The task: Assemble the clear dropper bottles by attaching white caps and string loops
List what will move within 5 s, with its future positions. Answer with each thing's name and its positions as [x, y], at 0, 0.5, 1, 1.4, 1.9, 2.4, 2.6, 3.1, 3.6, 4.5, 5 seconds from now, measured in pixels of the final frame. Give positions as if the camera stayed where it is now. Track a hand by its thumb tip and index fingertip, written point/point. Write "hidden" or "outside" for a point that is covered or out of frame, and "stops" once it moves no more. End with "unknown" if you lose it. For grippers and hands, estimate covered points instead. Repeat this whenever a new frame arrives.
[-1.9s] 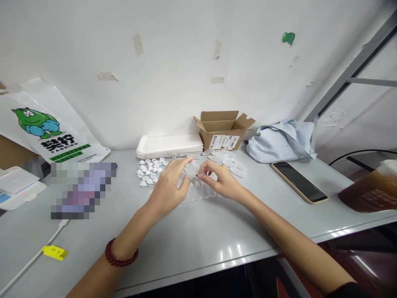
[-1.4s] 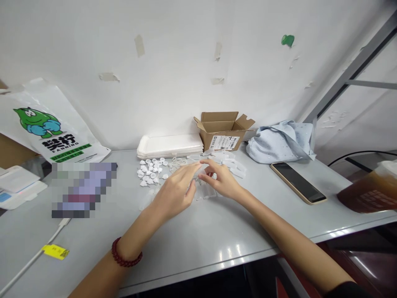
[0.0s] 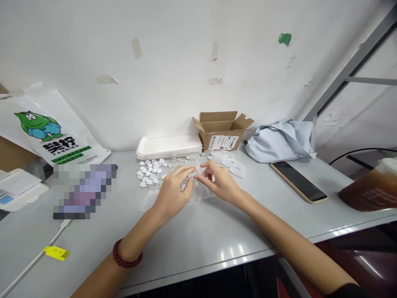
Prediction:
clear dropper bottle: [200, 171] [199, 177] [198, 180] [195, 175] [194, 171] [175, 202] [167, 215] [147, 250] [142, 244] [140, 239] [140, 239]
white cap with string loop: [196, 168] [195, 172] [195, 174] [192, 169] hidden hidden hidden hidden [147, 224] [145, 221] [145, 221]
left hand: [192, 177]/[198, 169] [199, 175]/[198, 175] [202, 177]/[203, 181] [194, 172]/[199, 173] [191, 176]/[193, 157] [193, 191]/[199, 182] [182, 212]/[188, 202] [146, 256]/[154, 238] [146, 247]/[151, 230] [159, 194]/[164, 191] [161, 173]/[172, 171]
right hand: [196, 176]/[200, 170] [193, 182]/[198, 173] [190, 186]/[195, 174] [196, 180]/[192, 168] [197, 176]/[195, 167] [192, 184]/[190, 180] [181, 208]/[178, 200] [159, 255]/[156, 235] [157, 261]/[153, 231] [175, 212]/[171, 206] [210, 157]/[208, 155]

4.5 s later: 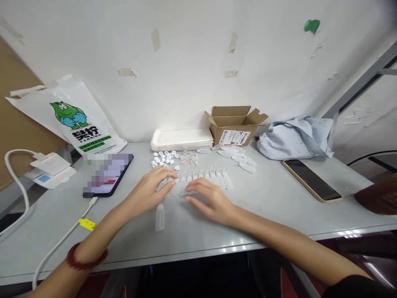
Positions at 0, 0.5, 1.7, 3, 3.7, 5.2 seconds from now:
clear dropper bottle: [203, 151] [203, 151] [208, 150] [200, 164] [203, 166] [205, 168]
white cap with string loop: hidden hidden hidden [192, 157] [198, 161] [204, 160]
left hand: [174, 182]/[178, 180] [173, 164]/[184, 163] [175, 157]/[185, 151] [192, 161]/[196, 159] [196, 165]/[203, 160] [201, 173]/[206, 160]
right hand: [190, 199]/[185, 193] [222, 151]/[219, 149] [213, 153]/[210, 155] [205, 169]/[205, 166] [203, 174]/[202, 157] [206, 168]/[204, 161]

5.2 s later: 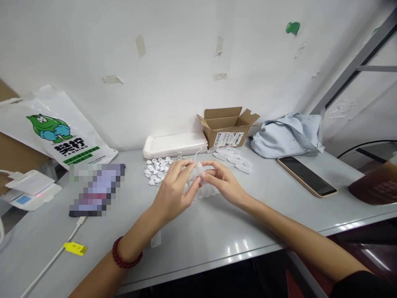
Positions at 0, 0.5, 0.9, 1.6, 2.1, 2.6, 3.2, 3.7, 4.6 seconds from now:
clear dropper bottle: [200, 174] [200, 179] [192, 200] [166, 237] [165, 237] stops
white cap with string loop: [198, 166] [199, 170] [190, 188] [166, 220] stops
left hand: [197, 179]/[201, 165] [201, 185]/[205, 169] [192, 207]/[193, 187] [165, 247]/[168, 223] [157, 246]/[160, 221] [158, 246]/[161, 219] [179, 172]/[188, 173] [173, 162]/[184, 151] [180, 162]/[179, 164]
right hand: [201, 174]/[199, 167] [200, 175]/[199, 171] [192, 193]/[191, 191] [177, 253]/[177, 236] [171, 260]/[176, 235] [172, 258]/[174, 235] [211, 164]/[208, 165] [225, 160]/[219, 159] [223, 161]/[222, 159]

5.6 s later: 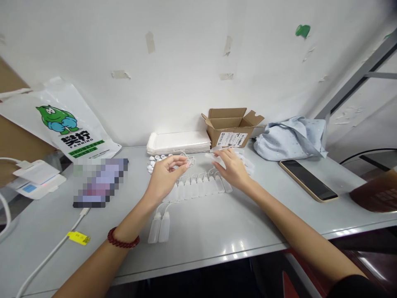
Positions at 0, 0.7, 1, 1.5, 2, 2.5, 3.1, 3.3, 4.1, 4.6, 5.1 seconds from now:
clear dropper bottle: [212, 156] [200, 169] [201, 171] [201, 172] [201, 174] [202, 172] [202, 176] [201, 177] [192, 199] [174, 230] [171, 231]
white cap with string loop: [184, 164] [191, 168] [194, 169] [194, 170] [196, 170] [198, 167] [201, 168] [200, 168] [191, 187] [174, 215] [172, 216]
left hand: [190, 164]/[187, 161] [196, 169]/[193, 166] [196, 169]/[195, 168] [197, 169]/[195, 171] [199, 172]/[198, 171] [201, 176]/[200, 170] [197, 177]/[202, 172] [197, 177]/[203, 171] [190, 205]/[197, 189] [168, 239]/[178, 218] [165, 240]/[173, 217]
right hand: [214, 162]/[212, 155] [204, 175]/[200, 167] [204, 175]/[200, 169] [204, 175]/[199, 169] [203, 179]/[198, 171] [203, 173]/[198, 169] [203, 173]/[198, 172] [202, 172]/[197, 170] [193, 193]/[189, 194] [181, 230]/[178, 223] [181, 233]/[179, 226]

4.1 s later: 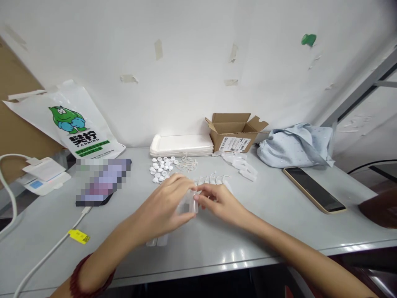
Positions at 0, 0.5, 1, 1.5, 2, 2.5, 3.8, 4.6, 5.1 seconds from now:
clear dropper bottle: [194, 203] [174, 233] stops
white cap with string loop: [193, 190] [175, 217] stops
clear dropper bottle: hidden hidden hidden hidden hidden hidden [219, 160] [206, 169] [203, 174]
white cap with string loop: hidden hidden hidden hidden hidden hidden hidden [186, 166] [194, 173]
left hand: [191, 208]/[199, 192] [168, 242]/[179, 221] [164, 243]/[173, 219] [167, 241]/[173, 217] [173, 166]/[179, 168] [170, 171]/[180, 169] [168, 167]/[180, 160] [188, 169]/[186, 163] [196, 173]/[197, 169]
right hand: [195, 196]/[190, 197] [181, 234]/[178, 226] [181, 237]/[180, 229] [181, 237]/[179, 229] [207, 178]/[203, 178] [235, 160]/[220, 153] [223, 163]/[213, 161] [211, 172]/[207, 166] [206, 180]/[200, 170]

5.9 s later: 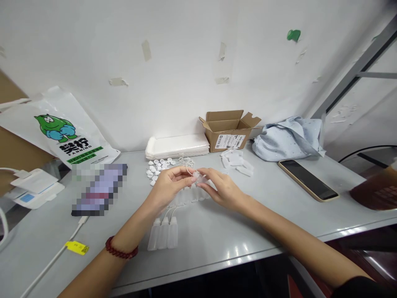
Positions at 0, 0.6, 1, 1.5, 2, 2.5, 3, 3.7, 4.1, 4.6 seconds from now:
clear dropper bottle: [200, 178] [201, 180] [201, 188] [184, 236] [184, 239] [182, 229] stops
white cap with string loop: [195, 175] [199, 174] [200, 177] [194, 189] [188, 203] [181, 217] hidden hidden hidden [181, 217]
left hand: [197, 177]/[196, 173] [194, 178]/[195, 172] [203, 195]/[206, 183] [182, 253]/[185, 230] [180, 248]/[184, 234] [180, 237]/[179, 226] [177, 247]/[176, 236] [175, 241]/[178, 237] [185, 240]/[179, 231] [178, 170]/[181, 172]
right hand: [200, 185]/[195, 173] [200, 178]/[198, 174] [198, 182]/[199, 180] [190, 233]/[201, 237] [191, 238]/[198, 239] [190, 239]/[193, 239] [190, 238]/[192, 240] [191, 237]/[194, 241] [192, 235]/[194, 241] [219, 160]/[217, 163]

